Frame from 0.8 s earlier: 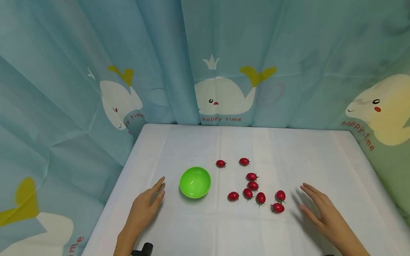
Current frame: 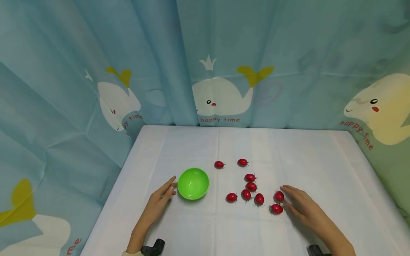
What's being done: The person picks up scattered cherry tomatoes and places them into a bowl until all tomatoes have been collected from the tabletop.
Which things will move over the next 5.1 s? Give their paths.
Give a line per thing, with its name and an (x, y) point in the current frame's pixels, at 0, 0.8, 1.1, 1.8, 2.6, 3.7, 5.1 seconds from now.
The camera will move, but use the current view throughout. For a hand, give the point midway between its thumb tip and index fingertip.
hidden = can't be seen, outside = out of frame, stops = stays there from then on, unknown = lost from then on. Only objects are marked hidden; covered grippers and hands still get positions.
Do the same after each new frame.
red cherry tomato: (279, 196) (279, 197) (279, 196) (264, 186) (229, 182) (197, 181) (193, 190)
right hand: (284, 198) (280, 200) (279, 198) (264, 189) (228, 185) (194, 184) (191, 190)

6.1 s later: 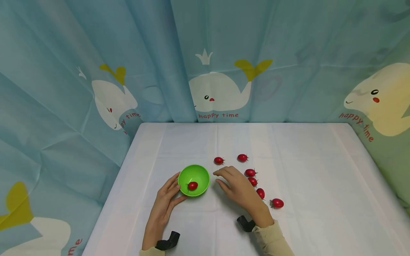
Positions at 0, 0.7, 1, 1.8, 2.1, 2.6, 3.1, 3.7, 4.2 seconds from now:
red cherry tomato: (232, 193) (232, 193) (232, 194) (227, 190) (224, 186) (216, 177) (207, 177) (196, 178) (192, 178)
right hand: (215, 180) (231, 193) (232, 196) (227, 193) (225, 188) (217, 180) (206, 180) (196, 180) (191, 179)

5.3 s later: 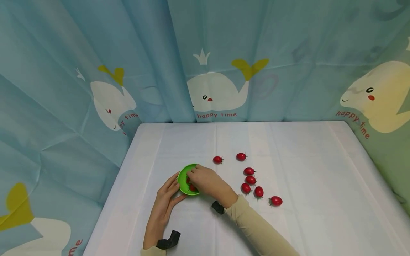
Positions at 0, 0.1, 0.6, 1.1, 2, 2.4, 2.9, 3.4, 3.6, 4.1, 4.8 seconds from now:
red cherry tomato: hidden hidden hidden hidden hidden (259, 192) (259, 192) (260, 192) (260, 192) (260, 188) (238, 179)
right hand: (192, 180) (192, 180) (189, 178) (201, 181) (240, 185) (256, 188) (260, 193) (261, 194) (262, 194) (261, 190) (238, 182)

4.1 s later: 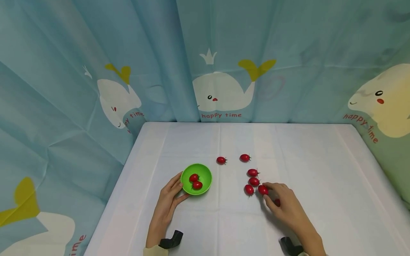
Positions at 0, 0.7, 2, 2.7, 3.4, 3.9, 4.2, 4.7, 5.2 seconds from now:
red cherry tomato: (263, 190) (241, 179) (203, 175) (200, 177) stops
right hand: (264, 192) (242, 182) (203, 177) (199, 178) (199, 179) (199, 179) (200, 181) (205, 181) (220, 178)

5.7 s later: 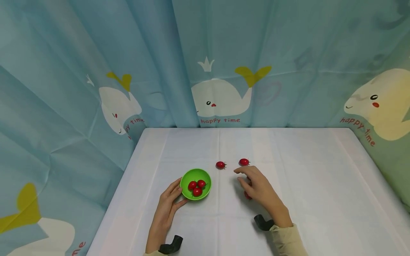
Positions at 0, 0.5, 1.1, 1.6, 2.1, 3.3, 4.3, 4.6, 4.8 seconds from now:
red cherry tomato: (251, 177) (251, 177) (252, 176) (249, 172) (239, 170) (206, 180) (199, 183) stops
right hand: (237, 177) (250, 176) (253, 177) (249, 174) (239, 171) (206, 183) (198, 184) stops

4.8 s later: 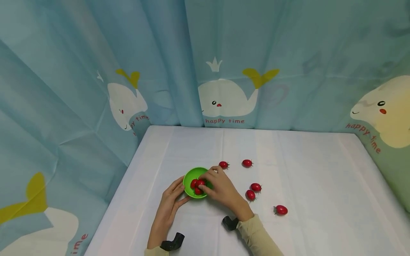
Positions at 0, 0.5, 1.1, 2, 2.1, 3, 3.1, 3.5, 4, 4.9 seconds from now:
red cherry tomato: (224, 165) (224, 165) (224, 165) (224, 165) (223, 165) (222, 168) (222, 167) (218, 169) (210, 172) (200, 179)
right hand: (199, 185) (201, 185) (212, 177) (222, 166) (223, 166) (222, 169) (221, 168) (217, 169) (208, 173) (198, 179)

